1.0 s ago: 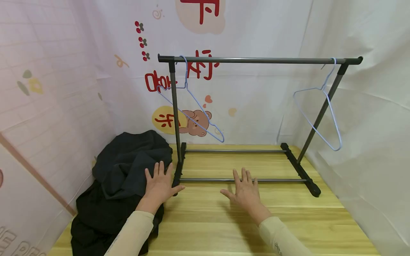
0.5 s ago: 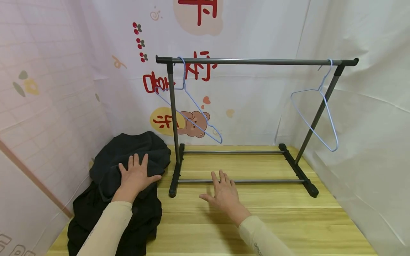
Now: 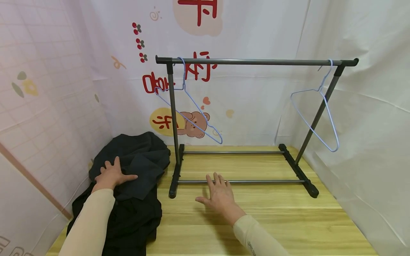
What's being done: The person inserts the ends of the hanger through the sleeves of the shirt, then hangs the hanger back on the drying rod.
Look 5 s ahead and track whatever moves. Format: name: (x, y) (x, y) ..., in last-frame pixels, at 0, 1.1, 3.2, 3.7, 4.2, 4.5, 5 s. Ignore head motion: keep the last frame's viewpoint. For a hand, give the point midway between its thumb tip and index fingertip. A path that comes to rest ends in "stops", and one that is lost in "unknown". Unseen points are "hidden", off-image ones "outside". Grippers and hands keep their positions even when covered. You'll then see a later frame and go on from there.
dark gray collared shirt: (133, 164) (143, 158) (213, 171) (210, 183) (202, 189) stops
left hand: (125, 168) (142, 153) (191, 168) unknown
right hand: (202, 187) (202, 185) (259, 145) (246, 160) (231, 176) (226, 178) (224, 182)

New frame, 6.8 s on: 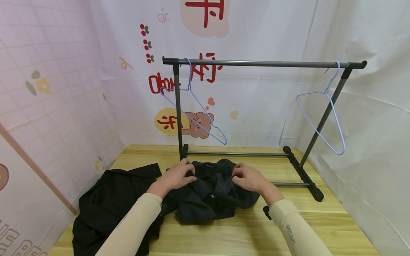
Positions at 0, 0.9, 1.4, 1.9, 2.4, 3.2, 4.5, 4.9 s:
light blue wire hanger: (193, 102) (193, 102) (193, 102) (193, 102) (193, 102) (193, 101) (222, 94) (232, 108)
left hand: (195, 179) (191, 169) stops
right hand: (233, 179) (227, 179) (230, 175) (234, 153) (229, 128) (208, 120) (244, 120) (258, 135)

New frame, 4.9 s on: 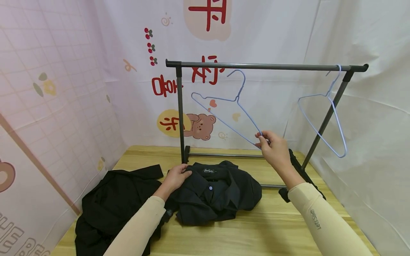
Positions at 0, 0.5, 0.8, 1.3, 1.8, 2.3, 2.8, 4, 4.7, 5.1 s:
light blue wire hanger: (234, 110) (239, 131) (243, 139) (246, 151) (244, 159) (235, 159) (227, 159) (215, 162) (223, 164) (230, 165)
left hand: (190, 169) (190, 167) (189, 167) (188, 167) (188, 165) (191, 166) (197, 163) (212, 158) (222, 161) (215, 167)
right hand: (259, 137) (267, 153) (273, 159) (279, 169) (279, 175) (269, 169) (263, 166) (240, 166) (221, 171) (227, 169)

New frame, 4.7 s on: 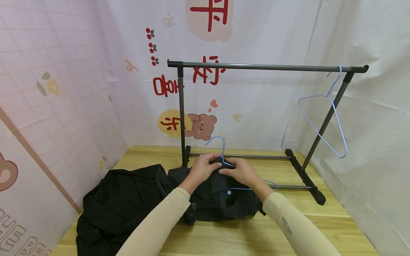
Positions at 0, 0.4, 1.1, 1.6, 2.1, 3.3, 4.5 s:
dark gray collared shirt: (215, 192) (215, 192) (218, 186) (221, 184) (221, 182) (217, 180) (216, 179)
light blue wire hanger: (224, 164) (231, 165) (249, 160) (259, 157) (264, 156) stops
left hand: (223, 161) (216, 167) (196, 172) (188, 179) (178, 181) (155, 161) (149, 153)
right hand: (222, 171) (228, 169) (246, 161) (257, 158) (261, 158) stops

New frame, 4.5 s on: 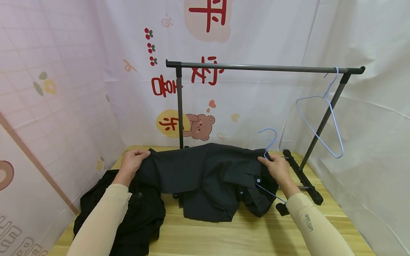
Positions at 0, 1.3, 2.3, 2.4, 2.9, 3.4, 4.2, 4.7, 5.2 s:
dark gray collared shirt: (215, 179) (215, 179) (211, 182) (210, 182) (210, 184) (209, 187) (205, 186) (203, 182) (203, 181)
light blue wire hanger: (265, 158) (265, 158) (253, 157) (253, 157) (244, 158) (228, 160) (210, 154) (200, 146) (202, 143)
left hand: (147, 153) (131, 175) (119, 170) (126, 165) (194, 152) (222, 157) (202, 155) (193, 149) (194, 146)
right hand: (261, 160) (262, 159) (250, 160) (250, 161) (239, 160) (224, 162) (234, 162) (249, 157) (234, 167)

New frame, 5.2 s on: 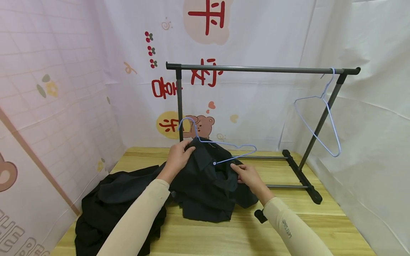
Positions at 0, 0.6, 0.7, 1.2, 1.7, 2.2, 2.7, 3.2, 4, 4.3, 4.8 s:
light blue wire hanger: (202, 144) (200, 144) (199, 146) (194, 151) (191, 152) (191, 153) (190, 153) (193, 158) (207, 151) (203, 147) (214, 151)
left hand: (194, 147) (193, 145) (193, 147) (191, 152) (187, 155) (186, 157) (185, 157) (188, 160) (202, 152) (199, 149) (206, 149)
right hand: (233, 167) (239, 168) (242, 164) (247, 156) (245, 160) (248, 159) (248, 158) (250, 156) (223, 160) (243, 151) (234, 158)

